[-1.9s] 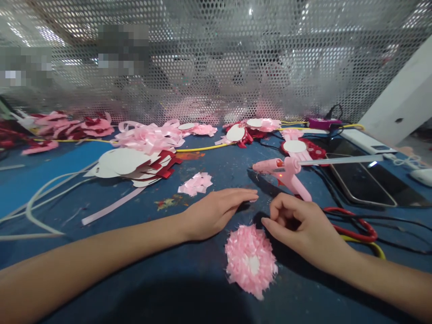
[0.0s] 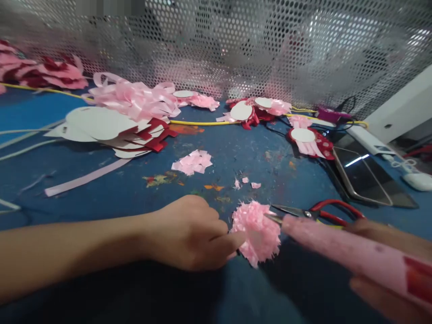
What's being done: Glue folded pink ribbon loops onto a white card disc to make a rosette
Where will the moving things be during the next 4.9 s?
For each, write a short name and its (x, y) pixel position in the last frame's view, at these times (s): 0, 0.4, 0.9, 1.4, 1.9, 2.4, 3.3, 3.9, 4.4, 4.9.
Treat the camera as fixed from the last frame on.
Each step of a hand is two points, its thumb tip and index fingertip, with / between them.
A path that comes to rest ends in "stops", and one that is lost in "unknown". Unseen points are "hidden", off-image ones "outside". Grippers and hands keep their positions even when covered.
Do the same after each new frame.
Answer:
pink hot glue gun: hidden hidden hidden hidden (294, 153) (283, 153) stops
small folded pink ribbon piece: (256, 185) (256, 185) (256, 185) (256, 185) (256, 185) (256, 199) (258, 228) hidden hidden hidden
left hand: (232, 246)/(234, 241) (226, 242)/(241, 241) (225, 238)/(231, 245) (224, 236)/(222, 246) (229, 270)/(242, 261) (230, 263)/(237, 258) (229, 259)/(236, 258) stops

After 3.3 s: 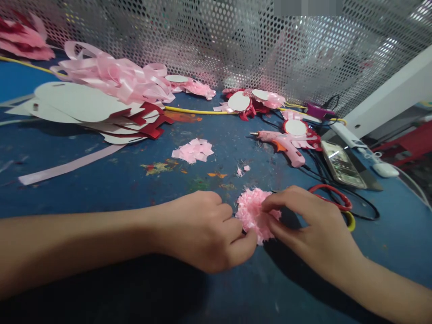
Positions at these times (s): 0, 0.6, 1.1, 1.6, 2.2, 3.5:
small folded pink ribbon piece: (247, 167) (247, 167) (247, 167) (247, 167) (260, 174) hidden
right hand: (272, 213)/(264, 214) (269, 210)/(267, 218) (262, 168)/(262, 169) (251, 164)/(248, 165) (264, 175)/(267, 181) (271, 195)/(269, 201)

